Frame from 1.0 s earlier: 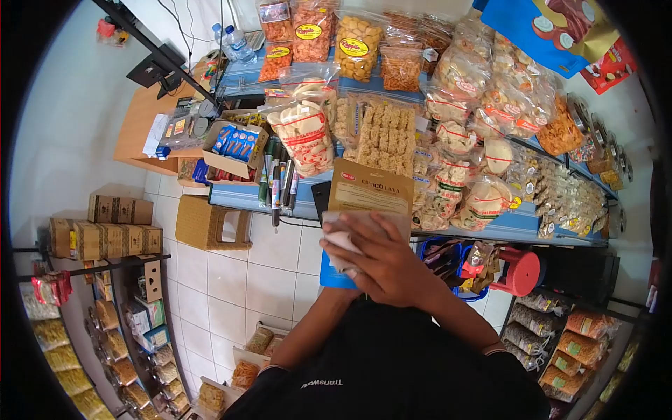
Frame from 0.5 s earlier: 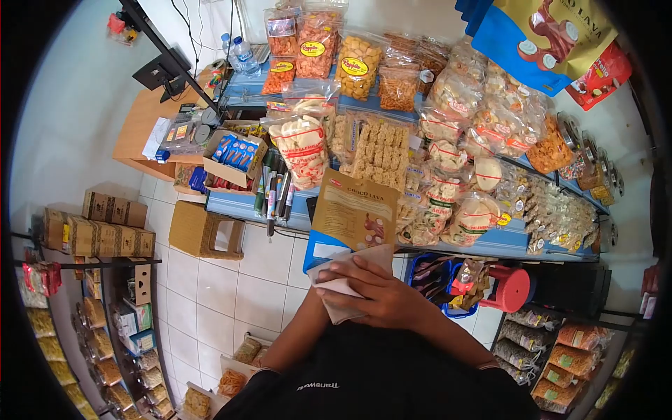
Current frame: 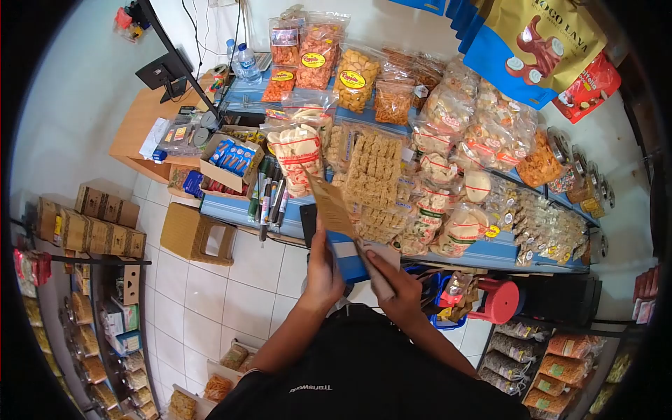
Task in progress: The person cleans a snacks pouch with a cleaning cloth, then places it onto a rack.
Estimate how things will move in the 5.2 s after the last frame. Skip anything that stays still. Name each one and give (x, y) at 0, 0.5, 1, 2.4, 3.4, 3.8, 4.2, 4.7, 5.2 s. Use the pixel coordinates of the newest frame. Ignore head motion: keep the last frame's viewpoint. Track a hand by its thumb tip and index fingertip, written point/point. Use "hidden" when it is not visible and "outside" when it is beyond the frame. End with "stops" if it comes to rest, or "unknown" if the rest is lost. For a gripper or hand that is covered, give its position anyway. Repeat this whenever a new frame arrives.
gold and blue Choco Lava snack pouch: (336, 226) (348, 216) (351, 221) (351, 257) (351, 241) (347, 243) (343, 254) (322, 240) (325, 227)
grey cleaning cloth: (380, 268) (378, 295) (447, 248) (368, 261) (329, 277) (344, 281) (383, 222) (366, 277) (338, 265)
left hand: (320, 226)/(335, 207) (335, 240)/(345, 225) (293, 221)/(327, 202) (331, 257)/(344, 238) (326, 254)/(351, 242) (369, 264)/(361, 239) (362, 259)/(351, 236) (300, 234)/(323, 219) (307, 226)/(331, 223)
right hand: (371, 282)/(372, 254) (389, 264)/(388, 249) (472, 239)/(462, 226) (365, 285)/(351, 252) (330, 311)/(306, 289) (347, 317)/(321, 294) (378, 251)/(364, 220) (373, 300)/(354, 274) (340, 291)/(323, 261)

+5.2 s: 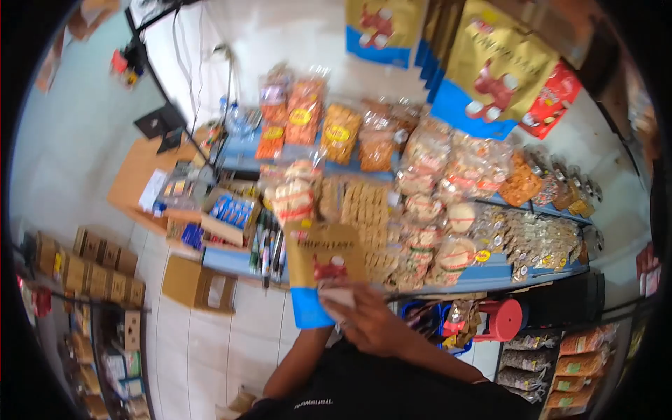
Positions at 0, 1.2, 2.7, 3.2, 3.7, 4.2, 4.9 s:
gold and blue Choco Lava snack pouch: (326, 271) (327, 22) (366, 17) (366, 19) (381, 12) hidden hidden
grey cleaning cloth: (340, 301) (405, 135) (381, 62) (373, 75) (380, 208) (456, 327) hidden
left hand: (309, 272)/(330, 268) (287, 37)/(311, 29) (348, 13)/(353, 12) (346, 23)/(349, 20) (359, 212)/(364, 200) (459, 314)/(458, 309) (433, 345)/(428, 338)
right hand: (344, 323)/(327, 299) (399, 97)/(406, 113) (383, 40)/(411, 21) (376, 57)/(405, 36) (391, 199)/(408, 181) (467, 331)/(461, 320) (464, 340)/(467, 340)

